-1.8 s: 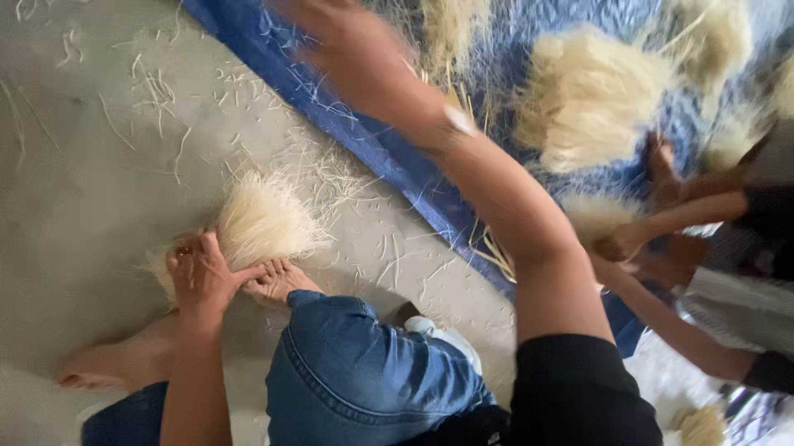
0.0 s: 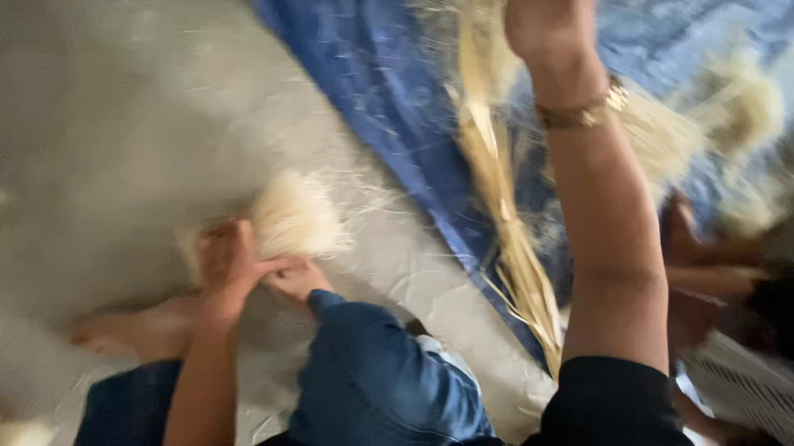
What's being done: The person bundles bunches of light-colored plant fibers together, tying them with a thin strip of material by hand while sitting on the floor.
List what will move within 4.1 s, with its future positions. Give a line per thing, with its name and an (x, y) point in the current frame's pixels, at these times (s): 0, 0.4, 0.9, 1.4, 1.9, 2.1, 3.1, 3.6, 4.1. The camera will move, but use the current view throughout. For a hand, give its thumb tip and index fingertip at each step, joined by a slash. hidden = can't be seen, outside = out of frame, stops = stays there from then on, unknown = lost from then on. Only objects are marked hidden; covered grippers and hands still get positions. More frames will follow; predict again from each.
bunch of pale plant fibers: (273, 227) (267, 228) (267, 232) (263, 235) (188, 245) (166, 255) (176, 177) (287, 154) (274, 175)
thin flat yellow tying strip: hidden (214, 54) (215, 107) (147, 138) (147, 138) (147, 138) (147, 138) (214, 95) (190, 159)
left hand: (294, 272)/(243, 245) (288, 274)/(251, 226) (292, 273)/(253, 235) (279, 284)/(249, 238) (213, 290)/(158, 261) (189, 304)/(128, 266) (201, 235)/(147, 185) (281, 190)/(272, 156) (282, 206)/(262, 173)

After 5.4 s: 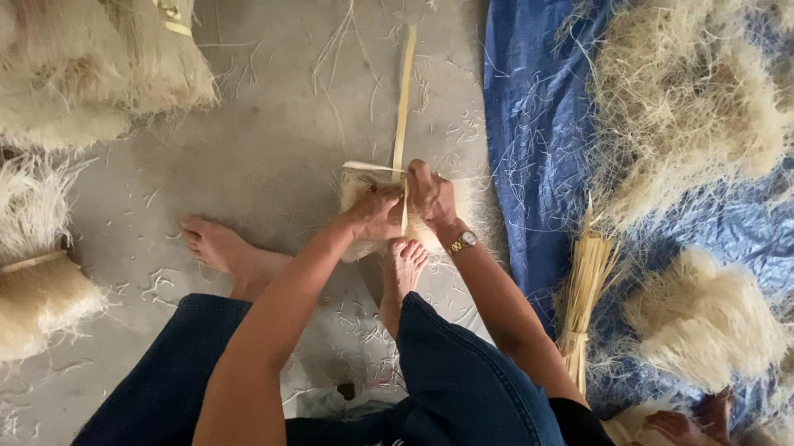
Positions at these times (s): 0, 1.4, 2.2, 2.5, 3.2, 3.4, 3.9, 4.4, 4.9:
bunch of pale plant fibers: (403, 208) (398, 226) (402, 222) (402, 222) (402, 222) (402, 222) (403, 226) (395, 228) (400, 234)
thin flat yellow tying strip: (398, 155) (417, 193) (406, 185) (403, 205) (405, 202) (403, 201) (394, 208) (394, 221) (415, 185)
left hand: (411, 236)/(410, 205) (422, 233)/(413, 229) (407, 180)/(391, 193) (396, 195)/(388, 207) (406, 229)/(400, 209) (404, 234)/(397, 204) (404, 222)/(396, 226) (406, 225)/(399, 230) (404, 230)/(396, 232)
right hand: (407, 175)/(408, 168) (412, 191)/(416, 200) (420, 169)/(421, 174) (410, 194)/(414, 202) (404, 210)/(410, 225) (403, 211)/(412, 225) (416, 184)/(423, 181) (416, 211)/(400, 205) (400, 222)/(383, 210)

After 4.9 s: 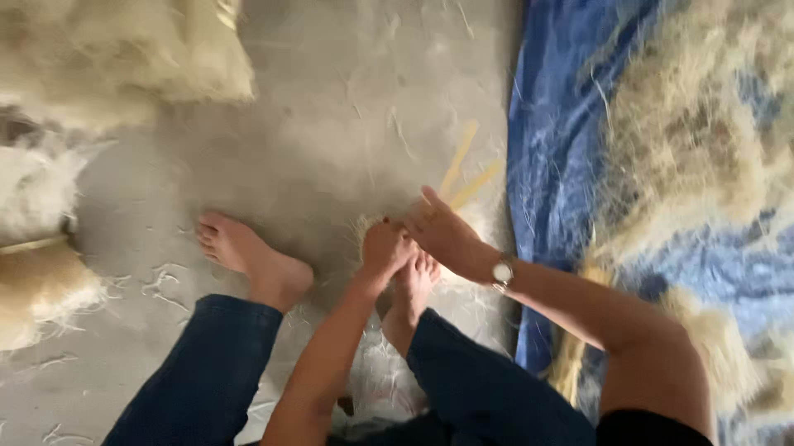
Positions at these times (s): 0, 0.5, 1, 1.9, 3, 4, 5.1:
bunch of pale plant fibers: (428, 248) (436, 241) (439, 237) (436, 235) (439, 229) (442, 230) (455, 223)
thin flat yellow tying strip: (447, 202) (419, 223) (417, 228) (420, 230) (416, 230) (423, 231) (416, 230)
left hand: (416, 242)/(408, 244) (421, 235)/(414, 237) (420, 236)/(415, 235) (421, 234)/(414, 233) (415, 229)/(407, 207) (422, 239)/(409, 229) (428, 238)/(415, 233)
right hand: (420, 235)/(405, 222) (414, 218)/(416, 215) (422, 236)/(427, 238) (411, 222)/(421, 226) (421, 222)/(427, 227) (410, 225)/(408, 225) (405, 224)/(411, 227)

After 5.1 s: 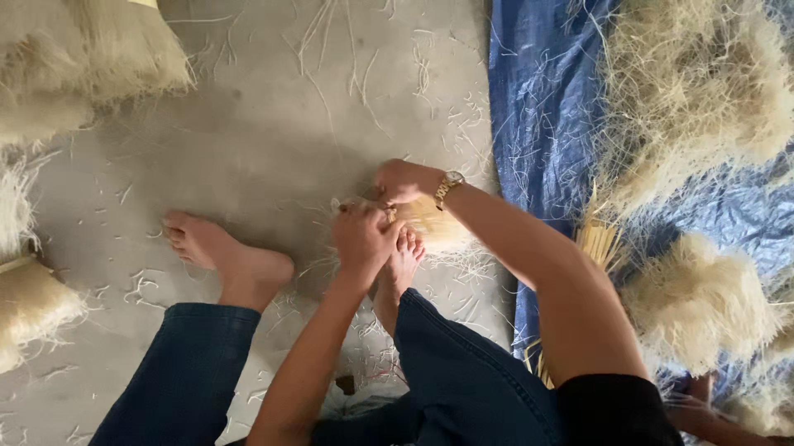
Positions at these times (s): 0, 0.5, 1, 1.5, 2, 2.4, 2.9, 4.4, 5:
bunch of pale plant fibers: (407, 221) (404, 214) (400, 216) (401, 238) (397, 244) (388, 249) stops
thin flat yellow tying strip: (391, 213) (390, 204) (386, 210) (388, 223) (384, 240) (384, 247) (380, 237) (374, 254) (384, 240)
left hand: (402, 223)/(386, 218) (390, 211)/(386, 209) (388, 210)/(382, 208) (395, 241)/(388, 241) (386, 251)/(380, 257) (377, 273)/(398, 275) (388, 251)/(384, 255) (390, 260)/(387, 256) (397, 253)/(389, 267)
right hand: (381, 207)/(388, 208) (393, 196)/(396, 195) (403, 222)/(394, 224) (410, 221)/(402, 228) (391, 233)/(393, 237) (390, 240)/(396, 248) (388, 241)/(397, 247) (380, 255)/(381, 256) (396, 238)/(387, 255)

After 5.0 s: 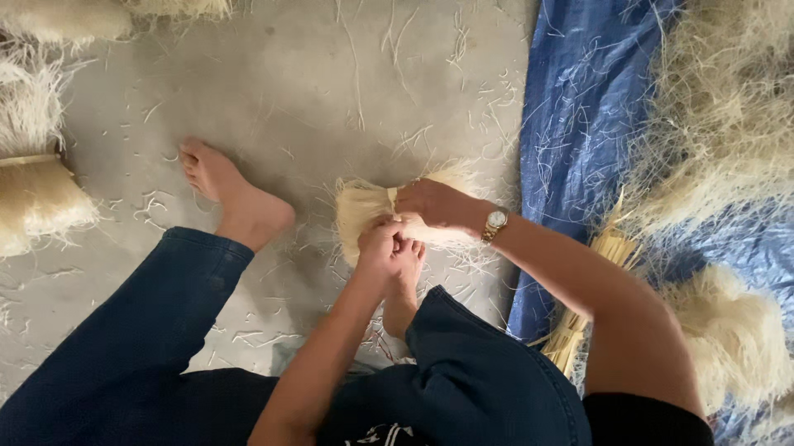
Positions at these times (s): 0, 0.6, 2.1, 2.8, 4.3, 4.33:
bunch of pale plant fibers: (397, 213) (395, 212) (396, 217) (401, 191) (333, 25) (345, 7)
thin flat yellow tying strip: (395, 208) (396, 215) (396, 217) (392, 198) (311, 85) (323, 77)
left hand: (406, 225)/(395, 236) (409, 232)/(400, 224) (380, 195)/(376, 201) (401, 233)/(379, 184) (214, 117)/(228, 109) (261, 145)/(252, 99)
right hand: (407, 207)/(395, 222) (407, 212)/(382, 209) (396, 206)/(397, 203) (400, 245)/(413, 206) (296, 115)/(385, 45) (302, 102)/(396, 35)

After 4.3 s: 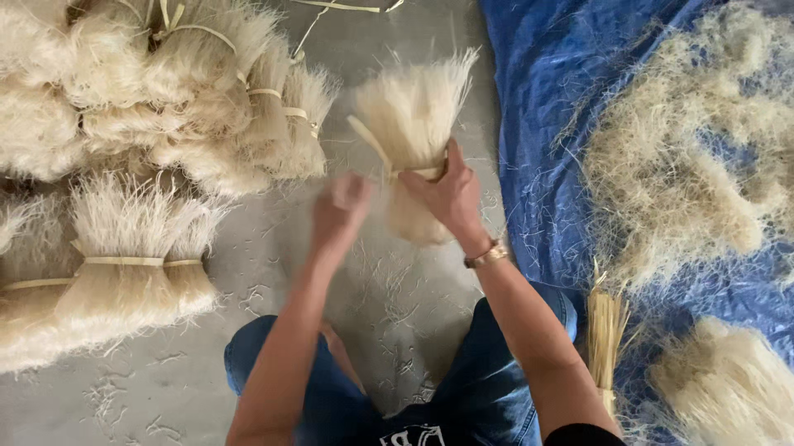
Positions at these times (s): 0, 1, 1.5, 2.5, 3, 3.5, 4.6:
bunch of pale plant fibers: (414, 149) (394, 174) (380, 190) (389, 178) (394, 187) (376, 177) (375, 200)
thin flat yellow tying strip: (404, 173) (390, 208) (384, 227) (395, 204) (398, 218) (379, 209) (374, 214)
left hand: (388, 191)/(369, 189) (398, 227)/(383, 187) (375, 195)/(358, 180) (383, 235)/(384, 211) (394, 253)/(383, 210) (398, 250)/(360, 192) (386, 226)/(373, 198)
right hand: (398, 181)/(432, 157) (402, 197)/(419, 178) (408, 174)/(409, 176) (416, 229)/(404, 194) (393, 258)/(405, 201) (376, 261)/(393, 188) (386, 229)/(384, 191)

